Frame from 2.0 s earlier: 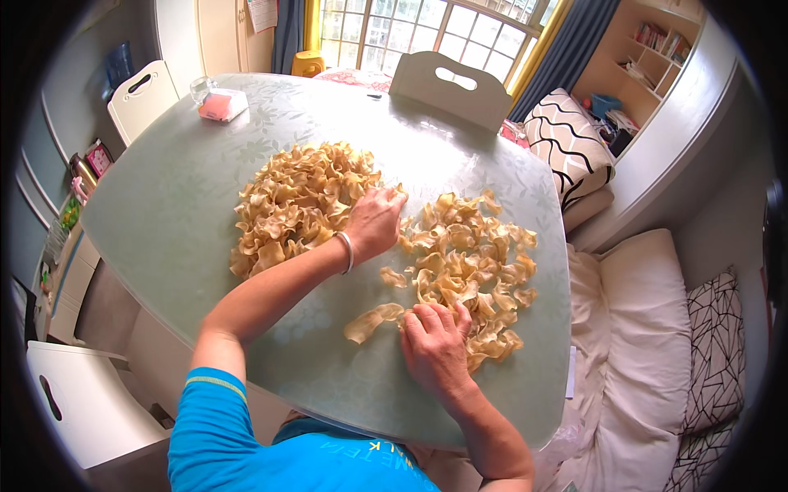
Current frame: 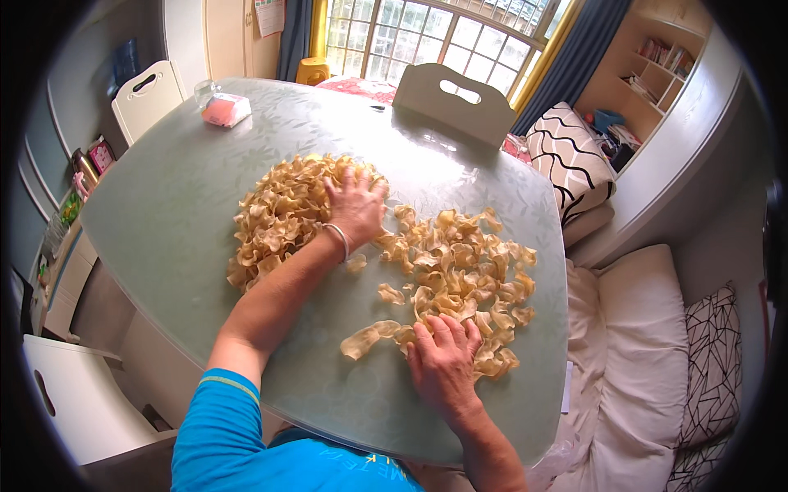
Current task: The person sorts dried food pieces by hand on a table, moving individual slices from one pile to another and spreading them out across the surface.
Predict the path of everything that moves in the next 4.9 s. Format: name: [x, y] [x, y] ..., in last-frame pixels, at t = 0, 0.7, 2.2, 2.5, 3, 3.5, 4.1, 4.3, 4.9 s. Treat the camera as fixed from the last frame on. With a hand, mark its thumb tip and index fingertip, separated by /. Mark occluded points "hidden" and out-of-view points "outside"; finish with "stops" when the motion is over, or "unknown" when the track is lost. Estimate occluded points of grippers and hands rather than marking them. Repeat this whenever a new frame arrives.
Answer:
left hand: [393, 213]/[395, 191] [401, 232]/[405, 210] [438, 242]/[436, 227] [447, 234]/[441, 214] [430, 232]/[435, 221] [424, 303]/[437, 278] [384, 295]/[385, 265] [380, 302]/[384, 271] [397, 352]/[424, 312]
right hand: [412, 347]/[419, 326] [415, 344]/[423, 325] [416, 335]/[435, 300] [416, 332]/[440, 294] [404, 350]/[415, 310] [424, 330]/[444, 302] [387, 362]/[390, 326] [402, 354]/[406, 328] [451, 334]/[459, 319]

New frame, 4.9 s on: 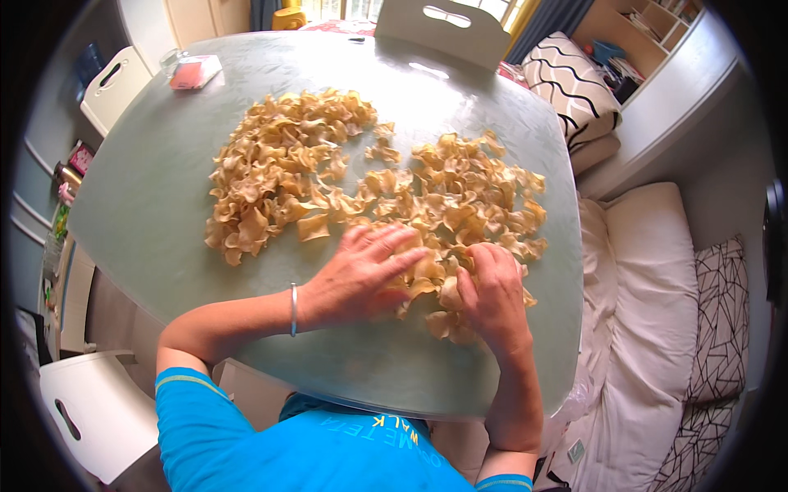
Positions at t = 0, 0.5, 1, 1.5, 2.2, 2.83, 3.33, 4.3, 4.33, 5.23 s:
left hand: [401, 297]/[426, 250] [372, 228]/[376, 190] [371, 258]/[392, 224] [377, 273]/[396, 236] [380, 293]/[405, 261] [331, 210]/[331, 181] [345, 206]/[347, 171] [391, 151]/[378, 125] [395, 149]/[380, 126] [377, 118]/[369, 101]
right hand: [459, 272]/[467, 255] [439, 289]/[440, 278] [414, 296]/[418, 267] [404, 301]/[407, 277] [411, 299]/[422, 271] [410, 297]/[417, 273] [389, 320]/[389, 285] stops

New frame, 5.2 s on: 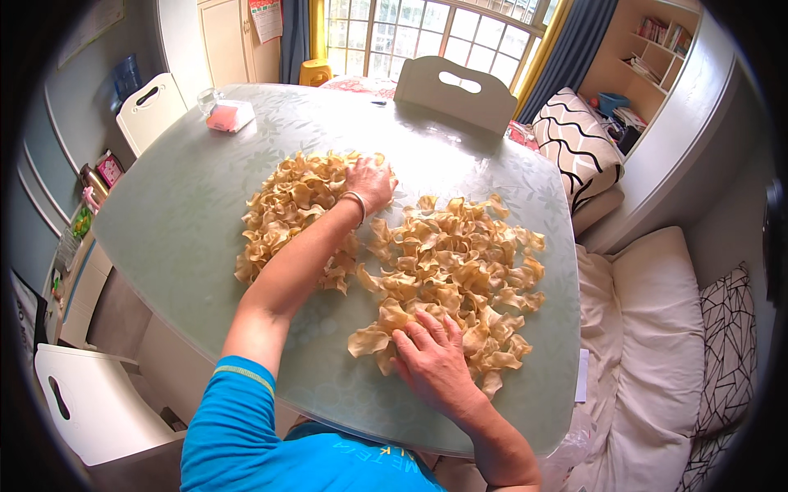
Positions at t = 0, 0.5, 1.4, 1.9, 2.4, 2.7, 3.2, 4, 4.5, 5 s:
left hand: [393, 180]/[386, 163] [405, 221]/[413, 210] [429, 212]/[435, 201] [413, 262]/[427, 239] [368, 260]/[384, 242] [354, 301]/[361, 273] [378, 347]/[397, 323] [386, 358]/[400, 323] [390, 371]/[404, 335] [390, 351]/[393, 304]
right hand: [398, 360]/[396, 333] [398, 360]/[396, 333] [398, 359]/[398, 333] [412, 347]/[417, 321] [420, 344]/[427, 318] [414, 347]/[419, 317] [418, 343]/[424, 310] [421, 339]/[436, 304] [411, 353]/[420, 317] [409, 357]/[416, 314]

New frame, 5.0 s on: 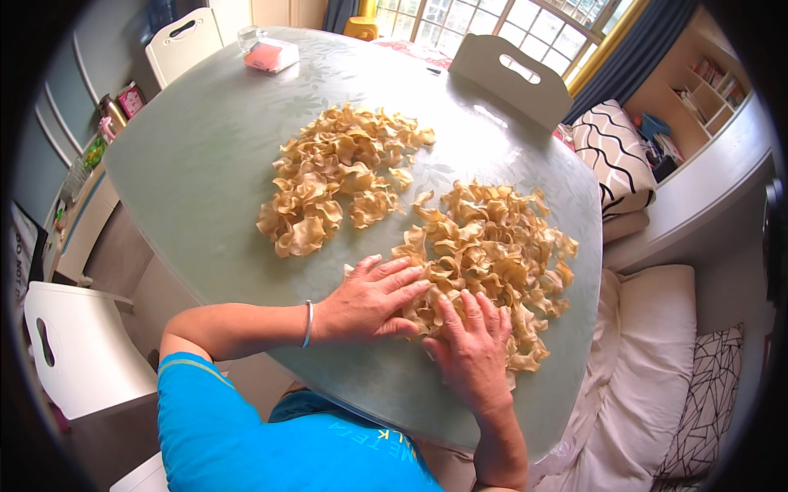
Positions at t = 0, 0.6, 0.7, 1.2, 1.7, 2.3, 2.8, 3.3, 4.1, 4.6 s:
spread of dried yellow slices: [488, 263] [482, 266] [481, 265] [477, 269] [476, 268] [470, 268] [472, 268] [471, 272] [471, 272] [464, 271]
left hand: [413, 333]/[426, 283] [411, 323]/[424, 291] [411, 316]/[421, 282] [380, 240]/[370, 199] [387, 266]/[388, 228] [356, 223]/[354, 191] [401, 285]/[407, 242] [372, 236]/[366, 202] [397, 202]/[389, 166] [433, 200]/[424, 180]
right hand: [431, 341]/[448, 299] [472, 320]/[493, 289] [463, 323]/[481, 291] [454, 327]/[466, 298] [453, 328]/[465, 302] [457, 327]/[468, 301] [473, 315]/[494, 289] [443, 331]/[457, 297] [460, 320]/[481, 291] [454, 324]/[476, 293]

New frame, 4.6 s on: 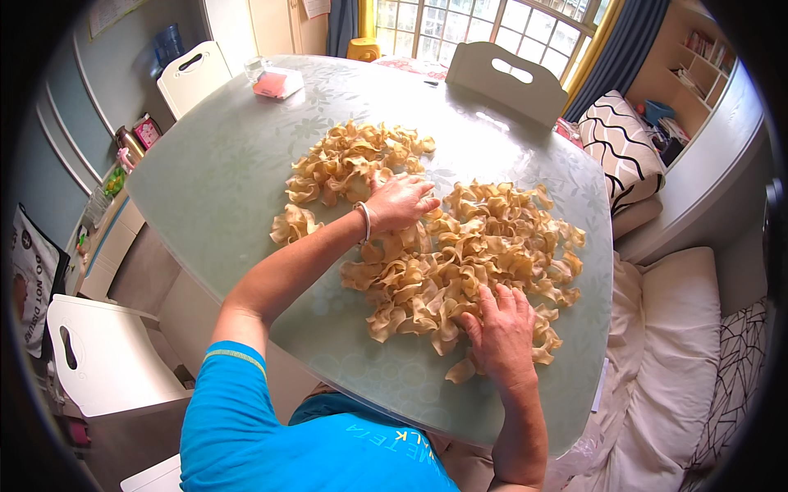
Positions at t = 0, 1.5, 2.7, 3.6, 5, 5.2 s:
pile of dried yellow slices: [350, 167] [346, 166] [347, 164] [341, 165] [326, 165] [331, 164]
left hand: [439, 203]/[430, 186] [438, 169]/[429, 149] [441, 157]/[444, 154] [442, 145]/[445, 138] [408, 153]/[405, 143] [417, 161]/[419, 157]

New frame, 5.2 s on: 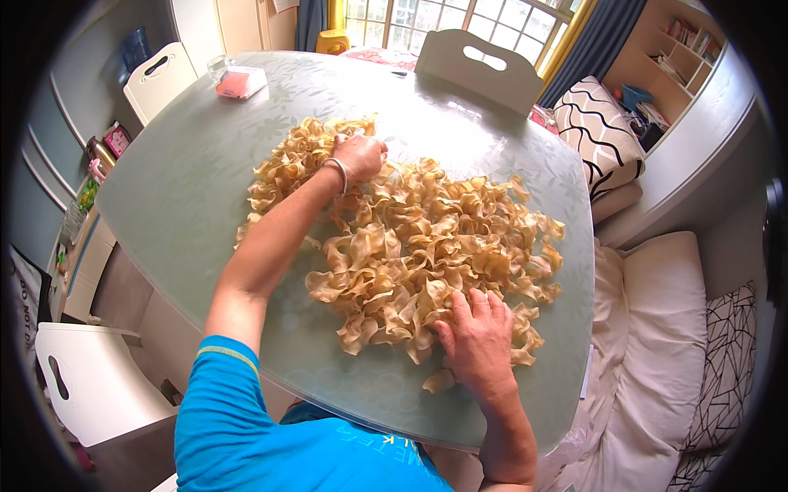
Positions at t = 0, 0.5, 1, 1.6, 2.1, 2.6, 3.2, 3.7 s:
left hand: [385, 157]/[387, 152] [365, 126]/[362, 115] [392, 145]/[392, 131] [420, 168]/[420, 160] [438, 217]/[447, 189] [421, 201]/[420, 179] [428, 201]/[433, 166] [422, 201]/[425, 179]
right hand: [439, 326]/[458, 293] [438, 325]/[457, 293] [437, 327]/[458, 295] [439, 324]/[458, 292] [441, 326]/[461, 293] [437, 323]/[456, 291] [419, 334]/[431, 288] [438, 320]/[456, 289]

